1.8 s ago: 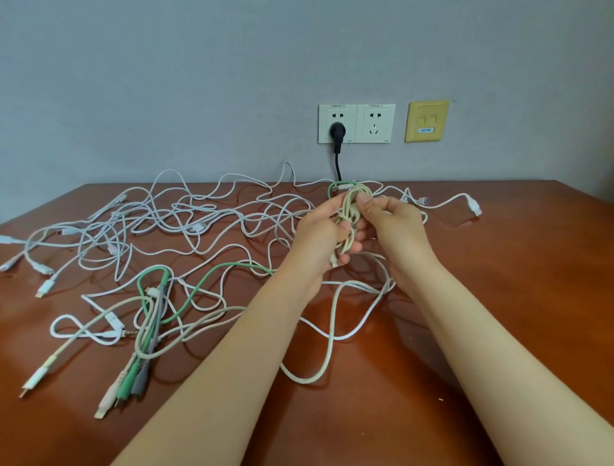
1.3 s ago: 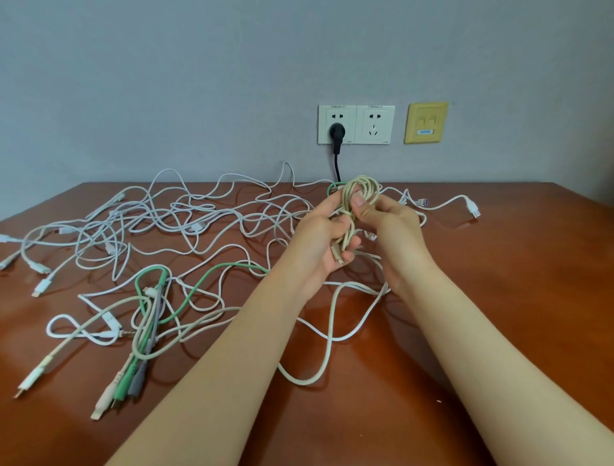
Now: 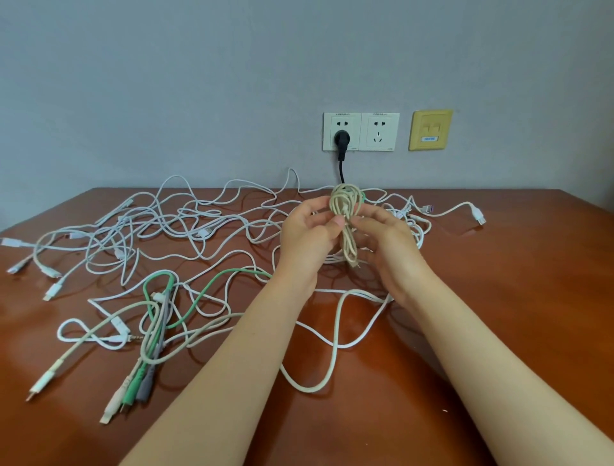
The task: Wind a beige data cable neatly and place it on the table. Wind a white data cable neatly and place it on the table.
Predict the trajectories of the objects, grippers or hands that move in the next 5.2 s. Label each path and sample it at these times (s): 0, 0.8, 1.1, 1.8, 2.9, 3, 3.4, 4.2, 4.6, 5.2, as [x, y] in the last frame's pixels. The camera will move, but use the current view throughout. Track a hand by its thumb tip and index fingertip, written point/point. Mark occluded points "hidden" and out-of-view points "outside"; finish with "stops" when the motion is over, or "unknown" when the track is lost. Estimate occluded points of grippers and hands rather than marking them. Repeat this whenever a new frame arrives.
beige data cable: [346, 217] [342, 224] [339, 216] [296, 186] outside outside outside outside stops
off-white data cable: [329, 373] [329, 373] [329, 373] [329, 373] [329, 373] [329, 373] [329, 373] [329, 373] [329, 373] [242, 322]
left hand: [340, 219]/[340, 199] [329, 208]/[330, 203] [323, 204]/[322, 194] [261, 183]/[271, 154] outside outside outside outside [87, 290]/[101, 292] [146, 257]/[139, 273]
right hand: [347, 219]/[343, 209] [341, 230]/[353, 217] [345, 230]/[350, 209] [307, 205]/[316, 177] outside outside outside [21, 290]/[5, 299] [134, 276]/[146, 279] [160, 259]/[163, 271]

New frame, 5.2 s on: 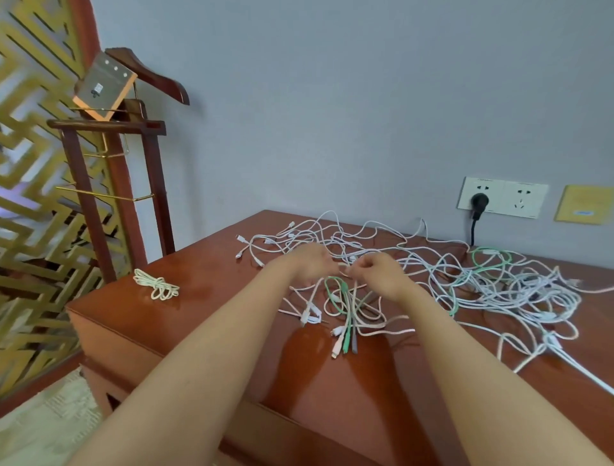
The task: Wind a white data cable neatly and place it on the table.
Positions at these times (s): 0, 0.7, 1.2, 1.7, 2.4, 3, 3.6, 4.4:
off-white data cable: [393, 332] [484, 357] [491, 383] [494, 391] [474, 352] [481, 342] [464, 318] [471, 312]
left hand: [339, 267]/[328, 277] [450, 245]/[464, 247] [479, 269]/[494, 272] [429, 265]/[435, 266] [502, 274]/[495, 317] [489, 276]/[486, 299] [472, 277]/[482, 287] [473, 267]/[485, 281]
right hand: [346, 270]/[350, 279] [448, 271]/[454, 289] [463, 305]/[473, 323] [454, 308]/[466, 325] [489, 301]/[497, 285] [482, 284]/[485, 275] [479, 282]/[477, 285] [473, 286]/[478, 289]

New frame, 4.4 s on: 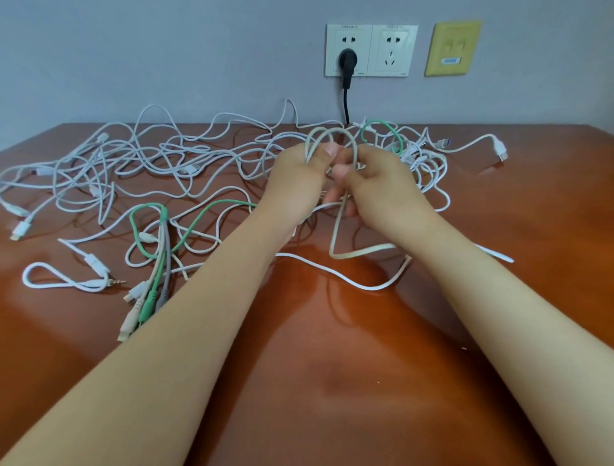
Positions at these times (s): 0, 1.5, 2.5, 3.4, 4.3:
off-white data cable: [342, 204] [338, 194] [297, 192] [341, 196] [318, 164]
left hand: [329, 142]/[345, 159] [326, 136]/[340, 164] [295, 143]/[309, 164] [370, 163]/[362, 197] [319, 142]/[341, 161]
right hand: [331, 169]/[335, 172] [324, 188]/[326, 199] [317, 198]/[313, 211] [346, 163]/[363, 159] [331, 177]/[331, 180]

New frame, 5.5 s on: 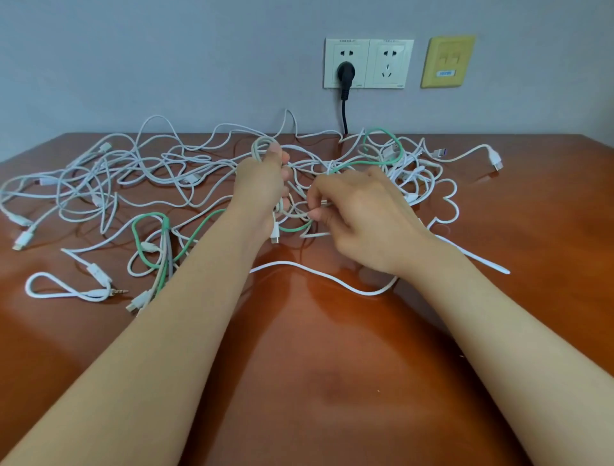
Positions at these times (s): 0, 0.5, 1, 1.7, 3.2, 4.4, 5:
off-white data cable: [272, 178] [326, 191] [327, 191] [308, 171] [284, 189] [325, 202] [322, 211]
left hand: [273, 142]/[290, 160] [317, 131]/[343, 188] [371, 185]/[352, 214] [316, 145]/[327, 176] [272, 141]/[287, 150] [334, 141]/[358, 196] [358, 167]/[353, 198]
right hand: [317, 207]/[314, 205] [306, 210]/[345, 169] [344, 190]/[340, 177] [339, 166]/[344, 181] [317, 182]/[335, 204] [344, 170]/[340, 161] [347, 175]/[338, 191]

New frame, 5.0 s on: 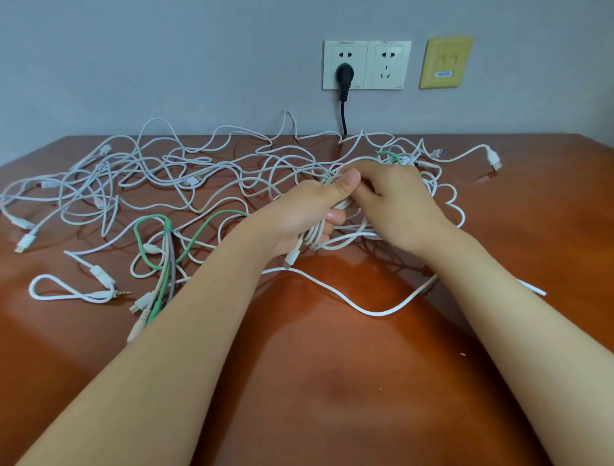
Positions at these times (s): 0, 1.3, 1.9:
off-white data cable: [323, 211] [325, 211] [325, 181]
left hand: [358, 168]/[353, 198] [363, 196]/[344, 213] [341, 162]/[340, 184]
right hand: [347, 176]/[339, 192] [345, 190]/[359, 194] [346, 158]/[349, 179]

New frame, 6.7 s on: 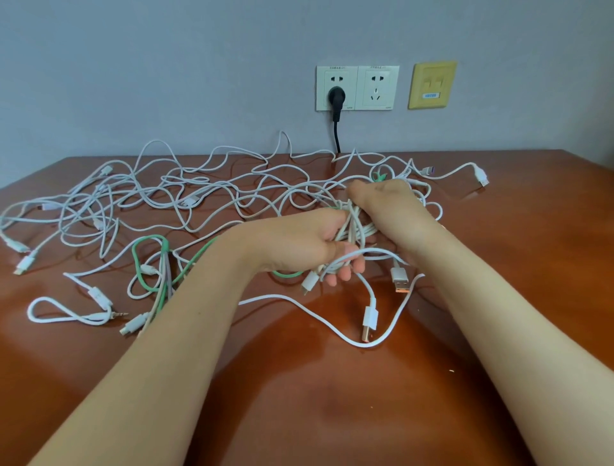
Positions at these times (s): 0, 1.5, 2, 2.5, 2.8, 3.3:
off-white data cable: [350, 221] [310, 177] [309, 191] [327, 216] [337, 218] [375, 210]
left hand: [355, 251]/[360, 248] [300, 178]/[304, 165] [305, 197]/[301, 185] [321, 226]/[325, 214] [336, 225]/[342, 212] [365, 228]/[358, 216]
right hand: [347, 191]/[361, 215] [321, 195]/[326, 205] [314, 211]/[307, 203] [322, 191]/[336, 197] [328, 179]/[332, 187] [363, 179]/[379, 201]

